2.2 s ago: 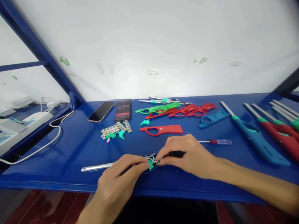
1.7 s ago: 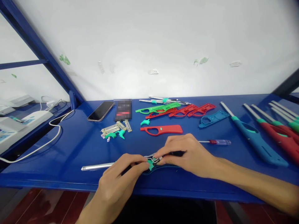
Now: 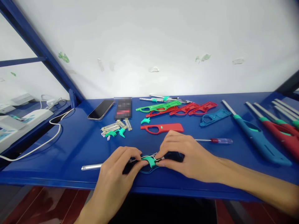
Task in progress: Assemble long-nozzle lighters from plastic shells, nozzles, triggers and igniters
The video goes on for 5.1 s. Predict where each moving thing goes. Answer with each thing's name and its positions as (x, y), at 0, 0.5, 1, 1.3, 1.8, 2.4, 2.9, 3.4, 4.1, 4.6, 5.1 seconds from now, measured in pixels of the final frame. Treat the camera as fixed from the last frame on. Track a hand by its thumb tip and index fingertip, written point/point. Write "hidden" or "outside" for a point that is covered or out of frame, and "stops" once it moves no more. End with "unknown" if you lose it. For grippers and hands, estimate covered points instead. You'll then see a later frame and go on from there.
left hand: (144, 159)/(140, 162) (143, 158)/(143, 159) (141, 156)/(143, 158) (142, 155)/(143, 159) (136, 157)/(146, 156) (145, 167)/(157, 161) (144, 168)/(154, 165) (149, 170)/(152, 167) (150, 170)/(155, 163) (146, 171)/(153, 164) (145, 175)/(152, 166)
right hand: (157, 164)/(157, 161) (157, 165)/(158, 162) (158, 165)/(155, 162) (157, 165)/(156, 161) (158, 165)/(155, 162) (158, 164)/(156, 163) (159, 171)/(156, 166) (158, 171)/(157, 168) (157, 166)/(154, 165) (157, 167)/(155, 163) (156, 166)/(155, 162)

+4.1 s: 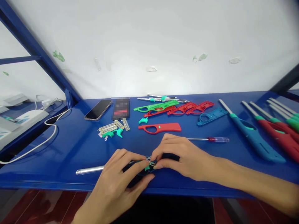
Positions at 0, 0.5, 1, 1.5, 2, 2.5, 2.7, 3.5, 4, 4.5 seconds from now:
left hand: (147, 171)/(152, 164) (143, 172)/(151, 164) (142, 175)/(149, 166) (143, 175)/(150, 167) (143, 173)/(150, 166) stops
right hand: (154, 166)/(152, 165) (154, 167)/(153, 163) (154, 166)/(153, 162) (153, 165)/(151, 162) (152, 157)/(153, 160) (150, 161)/(156, 160) (152, 161)/(157, 162) (151, 157)/(158, 159) (155, 155)/(159, 160) (156, 156)/(153, 156)

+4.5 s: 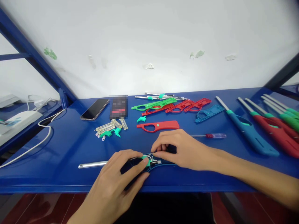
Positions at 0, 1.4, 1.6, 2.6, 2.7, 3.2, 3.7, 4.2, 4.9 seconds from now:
left hand: (141, 171)/(150, 162) (142, 172)/(146, 159) (142, 173)/(148, 160) (132, 167)/(136, 154) (95, 150)/(101, 146) (97, 140)/(100, 141) (99, 138)/(102, 139) (86, 133)/(87, 137) (78, 138)/(79, 139)
right hand: (156, 154)/(152, 155) (159, 171)/(147, 163) (159, 171)/(147, 162) (174, 144)/(164, 149) (177, 140)/(167, 145) (175, 141)/(167, 148) (177, 149)/(171, 155) (174, 154)/(166, 157) (123, 126)/(123, 118)

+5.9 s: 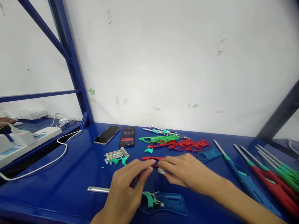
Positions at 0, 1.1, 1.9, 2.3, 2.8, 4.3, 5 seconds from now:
small metal igniter: (162, 170) (158, 175) (158, 176) (157, 175) (158, 178) (160, 174) (179, 172)
left hand: (148, 168)/(156, 163) (146, 176)/(153, 176) (144, 176)/(147, 186) (143, 177)/(145, 187) (141, 183)/(140, 202) (143, 180)/(149, 186) (153, 188)/(158, 191)
right hand: (164, 172)/(160, 169) (161, 176)/(153, 168) (162, 174)/(154, 169) (163, 173)/(154, 168) (162, 178)/(153, 170) (161, 176)/(155, 168) (173, 171)/(181, 183)

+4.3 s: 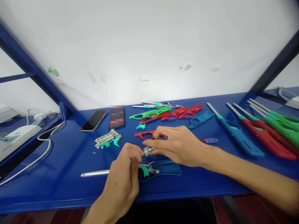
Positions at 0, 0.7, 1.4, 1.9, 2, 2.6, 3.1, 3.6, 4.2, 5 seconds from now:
small metal igniter: (149, 150) (168, 143) (166, 156) (164, 160) (164, 160) (164, 162) (163, 161) (165, 160) stops
left hand: (133, 158)/(140, 163) (147, 161)/(153, 162) (146, 158)/(151, 157) (145, 160)/(151, 151) (145, 160)/(151, 152) (145, 163)/(152, 156) (146, 163)/(153, 157) (146, 160)/(151, 161) (146, 163)/(151, 163) (148, 161)/(153, 160)
right hand: (152, 150)/(145, 144) (164, 143)/(174, 151) (161, 159)/(177, 163) (160, 164)/(175, 166) (159, 164)/(174, 166) (159, 165)/(175, 166) (158, 166)/(172, 166) (159, 164)/(174, 164) (158, 165)/(173, 166) (159, 164)/(176, 166)

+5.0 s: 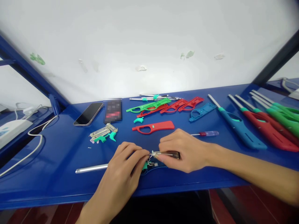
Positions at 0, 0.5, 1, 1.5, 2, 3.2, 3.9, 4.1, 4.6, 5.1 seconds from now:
small metal igniter: (165, 154) (165, 156) (165, 157) (165, 158) (164, 158) (159, 157) (165, 152) (166, 151) (163, 152) (160, 152)
left hand: (145, 156)/(151, 155) (143, 157)/(150, 160) (144, 158)/(150, 159) (143, 158)/(150, 160) (143, 160)/(151, 162) (144, 162)/(154, 159) (145, 162)/(154, 159) (145, 161)/(155, 157) stops
right hand: (158, 159)/(175, 160) (157, 162)/(175, 161) (156, 162)/(173, 161) (156, 162)/(173, 161) (154, 163)/(170, 161) (158, 157)/(173, 157) (158, 153)/(169, 149) (157, 154)/(170, 149) (158, 158)/(163, 149) (163, 155)/(160, 150)

